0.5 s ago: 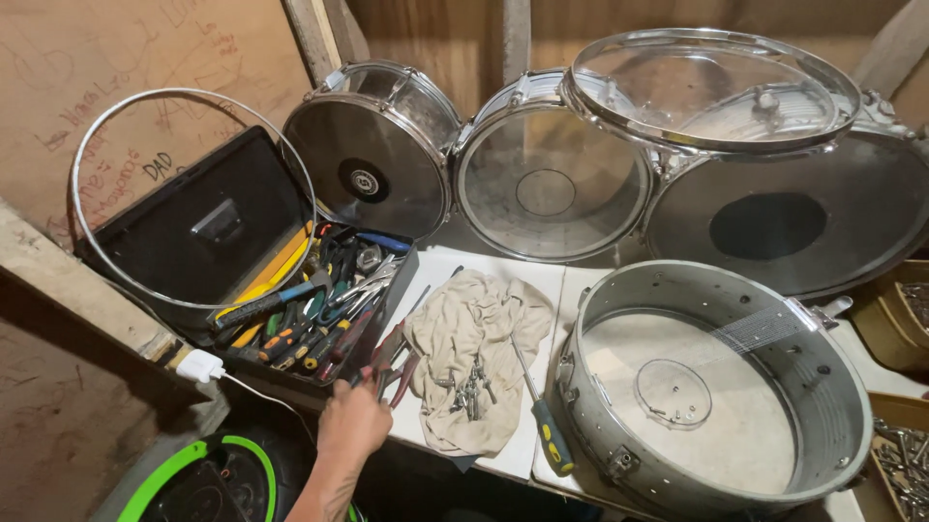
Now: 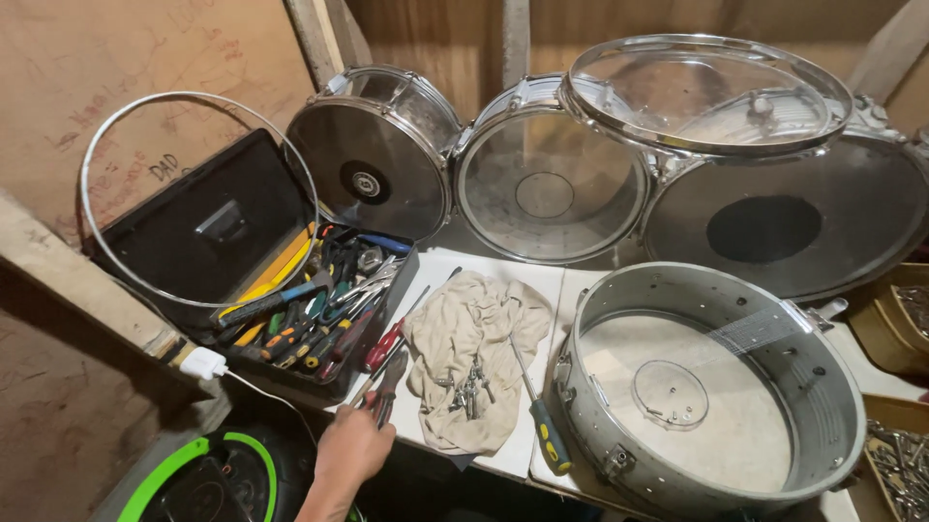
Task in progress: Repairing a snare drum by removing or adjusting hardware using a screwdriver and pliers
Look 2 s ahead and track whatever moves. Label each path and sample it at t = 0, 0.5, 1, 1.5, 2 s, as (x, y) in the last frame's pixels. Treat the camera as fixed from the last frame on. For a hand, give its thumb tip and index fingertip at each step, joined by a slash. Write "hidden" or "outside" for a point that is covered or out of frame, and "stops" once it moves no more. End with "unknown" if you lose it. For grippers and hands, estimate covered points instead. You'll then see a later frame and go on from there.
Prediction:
red and black handled pliers: (380, 397) (343, 436) (335, 458) (477, 468) (490, 489)
red-handled adjustable pliers: (392, 389) (373, 461) (366, 484) (497, 463) (594, 460)
small metal tension rod: hidden hidden (483, 387) (518, 426) (570, 483)
left hand: (385, 425)/(374, 413) (356, 451)/(355, 468) (352, 485)/(335, 519) outside/(486, 482) (456, 514)/(453, 475)

